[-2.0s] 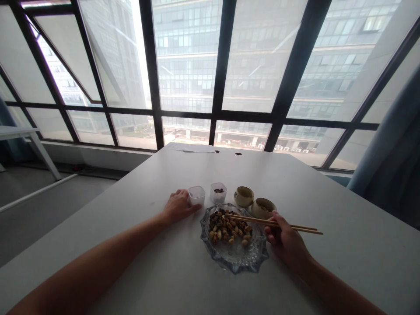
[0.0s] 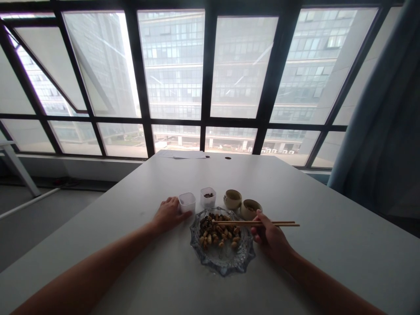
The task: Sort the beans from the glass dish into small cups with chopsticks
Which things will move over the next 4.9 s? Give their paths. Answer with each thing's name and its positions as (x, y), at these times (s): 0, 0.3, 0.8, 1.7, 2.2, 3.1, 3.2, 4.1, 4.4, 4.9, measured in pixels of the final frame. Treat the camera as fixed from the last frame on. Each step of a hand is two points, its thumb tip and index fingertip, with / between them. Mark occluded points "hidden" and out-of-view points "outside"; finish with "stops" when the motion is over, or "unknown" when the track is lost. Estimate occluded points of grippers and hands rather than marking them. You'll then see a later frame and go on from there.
pair of wooden chopsticks: (257, 223) (258, 223) (259, 222) (259, 224) (263, 220) (260, 218) (265, 218) (276, 217) (273, 221) (267, 230)
left hand: (189, 212)/(183, 207) (189, 212)/(182, 206) (189, 211)/(183, 202) (189, 210)/(179, 190) (208, 201)/(201, 179) (216, 207)/(216, 185) (217, 207)/(216, 185) (195, 200)/(189, 192) (196, 208)/(190, 194) (197, 208)/(191, 194)
right hand: (254, 208)/(256, 221) (255, 207)/(257, 221) (255, 208)/(257, 221) (255, 208)/(257, 221) (262, 205)/(261, 217) (255, 208)/(250, 213) (259, 207)/(252, 212) (271, 203)/(262, 219) (264, 206)/(258, 220) (245, 221)/(253, 237)

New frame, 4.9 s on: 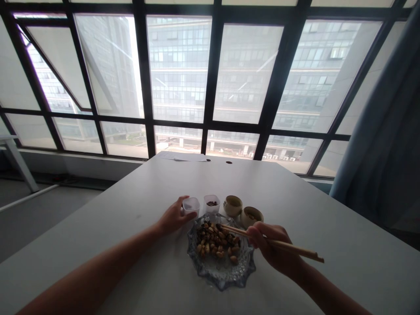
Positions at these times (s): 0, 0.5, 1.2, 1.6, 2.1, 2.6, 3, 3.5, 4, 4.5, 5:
pair of wooden chopsticks: (269, 242) (265, 224) (261, 223) (247, 244) (241, 252) (264, 222) (265, 221) (270, 218) (275, 216) (279, 222) (275, 225)
left hand: (196, 213)/(190, 198) (195, 214)/(190, 198) (196, 214)/(190, 198) (195, 214)/(190, 198) (194, 214)/(189, 199) (192, 214)/(189, 198) (190, 213)/(188, 196) (193, 214)/(188, 190) (214, 211)/(214, 190) (217, 215)/(220, 190) (218, 213)/(216, 191)
right hand: (246, 231)/(254, 248) (254, 212)/(253, 225) (257, 206)/(256, 219) (248, 255)/(245, 254) (241, 269)/(238, 267) (260, 206)/(256, 218) (261, 207)/(257, 217) (265, 205)/(261, 214) (272, 202)/(264, 212) (271, 210)/(260, 218) (269, 211)/(257, 219)

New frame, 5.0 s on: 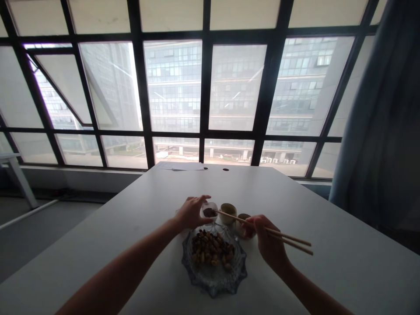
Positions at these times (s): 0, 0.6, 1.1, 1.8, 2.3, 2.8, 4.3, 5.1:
pair of wooden chopsticks: (262, 229) (261, 227) (256, 244) (251, 250) (249, 258) (253, 239) (279, 214) (224, 217)
left hand: (212, 220)/(210, 198) (189, 212)/(185, 201) (189, 223)/(184, 207) (190, 224)/(185, 207) (190, 224)/(185, 207) (190, 224)/(185, 207) (189, 225)/(184, 207) (188, 228)/(184, 210)
right hand: (256, 216)/(247, 224) (250, 215)/(249, 231) (236, 233)/(237, 247) (230, 239)/(232, 250) (229, 250)/(228, 256) (242, 224)/(239, 237) (275, 198)/(272, 210) (212, 207)/(212, 218)

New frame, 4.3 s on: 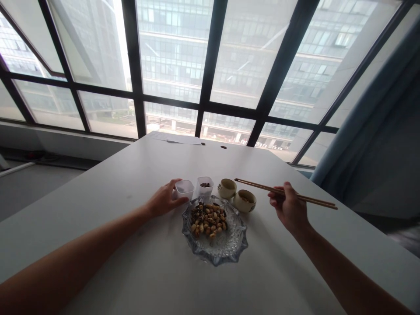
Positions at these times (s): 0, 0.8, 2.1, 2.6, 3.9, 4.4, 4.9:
pair of wooden chopsticks: (285, 193) (233, 192) (238, 222) (250, 203) (253, 257) (269, 229) (269, 221)
translucent plastic cup with black beans: (184, 190) (183, 191) (183, 190) (184, 190) (183, 190) (176, 185) (172, 184)
left hand: (187, 198)/(181, 180) (185, 201)/(183, 184) (186, 201)/(183, 184) (187, 201)/(183, 184) (186, 200)/(182, 182) (180, 194)/(172, 174) (203, 188)/(198, 168)
right hand: (284, 178)/(277, 189) (221, 181)/(217, 193) (213, 216)/(219, 228) (240, 192)/(237, 205) (249, 264)/(238, 252) (265, 215)/(253, 223) (269, 207)/(256, 215)

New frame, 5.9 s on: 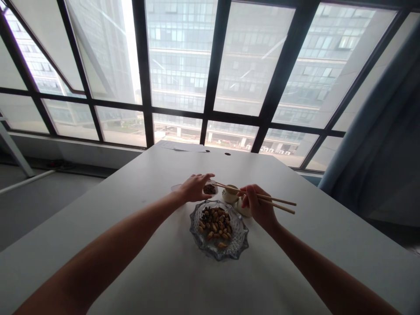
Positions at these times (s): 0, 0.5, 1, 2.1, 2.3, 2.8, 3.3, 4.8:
pair of wooden chopsticks: (253, 195) (254, 209) (248, 218) (261, 211) (262, 203) (258, 202) (279, 233) (304, 192)
translucent plastic cup with black beans: (177, 188) (177, 188) (177, 188) (182, 192) (182, 191) (182, 192) (183, 191) (185, 194)
left hand: (211, 197)/(215, 177) (211, 193)/(207, 178) (186, 190)/(180, 180) (189, 195)/(181, 181) (189, 194)/(181, 181) (189, 195)/(181, 181) (188, 198)/(182, 183) (231, 205)/(235, 187)
right hand: (248, 185)/(241, 192) (246, 197)/(244, 212) (237, 208)/(237, 223) (247, 201)/(245, 213) (257, 189)/(252, 202) (257, 187)/(254, 201) (253, 221)/(247, 224) (303, 177)/(286, 187)

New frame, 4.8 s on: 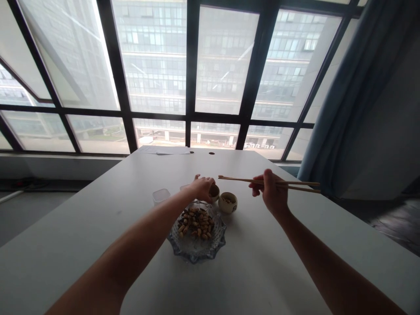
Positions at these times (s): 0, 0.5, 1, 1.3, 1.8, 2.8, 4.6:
pair of wooden chopsticks: (269, 183) (251, 192) (240, 199) (234, 210) (228, 224) (236, 196) (234, 224)
left hand: (212, 204)/(216, 185) (210, 203)/(210, 186) (166, 184)/(166, 184) (161, 190)/(164, 189) (163, 191)/(166, 190) (164, 192)/(166, 190) (172, 203)/(163, 179)
right hand: (266, 169)/(256, 180) (243, 180)/(237, 194) (228, 189)/(227, 203) (216, 205)/(223, 218) (208, 217)/(221, 228) (230, 183)/(228, 196) (216, 213)/(218, 220)

